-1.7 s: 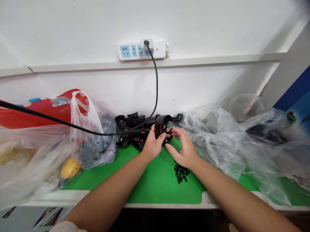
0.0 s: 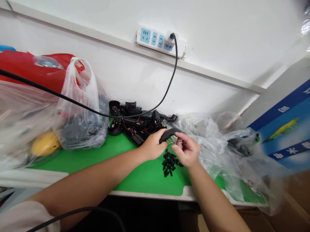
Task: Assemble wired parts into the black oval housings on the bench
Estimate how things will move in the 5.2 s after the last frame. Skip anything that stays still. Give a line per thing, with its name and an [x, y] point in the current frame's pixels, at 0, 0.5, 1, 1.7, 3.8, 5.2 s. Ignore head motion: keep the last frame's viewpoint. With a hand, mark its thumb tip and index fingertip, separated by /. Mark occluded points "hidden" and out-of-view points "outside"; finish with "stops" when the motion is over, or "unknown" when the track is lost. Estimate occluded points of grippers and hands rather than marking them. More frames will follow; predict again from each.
black oval housing with wires: [169, 135] [163, 133] [161, 132] [161, 134] [160, 141] [160, 141]
left hand: [168, 143]/[173, 132] [164, 133]/[169, 133] [164, 129]/[163, 127] [165, 130]/[163, 126] [167, 136]/[163, 131] [168, 137]/[164, 131]
right hand: [173, 145]/[175, 135] [183, 137]/[181, 133] [168, 164]/[164, 154] [170, 147]/[162, 141] unknown

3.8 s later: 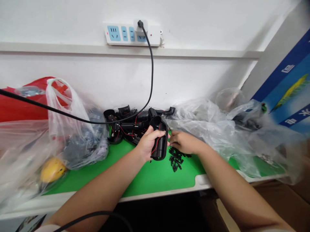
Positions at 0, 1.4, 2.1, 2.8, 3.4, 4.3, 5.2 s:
black oval housing with wires: [159, 139] [160, 139] [159, 138] [161, 138] [159, 137] [159, 136] [169, 152]
left hand: [165, 133]/[161, 129] [166, 133]/[162, 128] [166, 132]/[160, 127] [169, 133]/[161, 125] [167, 133]/[160, 121] [165, 133]/[159, 121] [178, 149]/[176, 136]

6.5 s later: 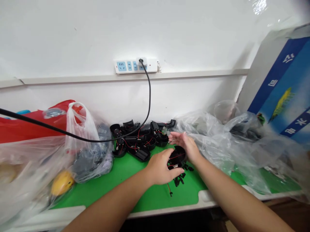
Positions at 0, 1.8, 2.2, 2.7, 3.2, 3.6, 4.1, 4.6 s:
black oval housing with wires: hidden [157, 151] [159, 172] [159, 153] [161, 153] [159, 155] [158, 155] [159, 148]
right hand: [183, 134]/[170, 135] [173, 150]/[182, 158] [172, 158]/[179, 164] [165, 155]/[162, 154] [161, 157]/[162, 159] [163, 154]/[164, 154] [165, 157]/[167, 160] [170, 154]/[169, 147]

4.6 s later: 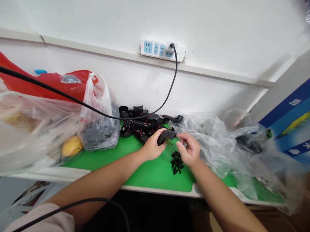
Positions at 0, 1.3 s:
right hand: [176, 144]/[176, 137] [167, 142]/[166, 142]

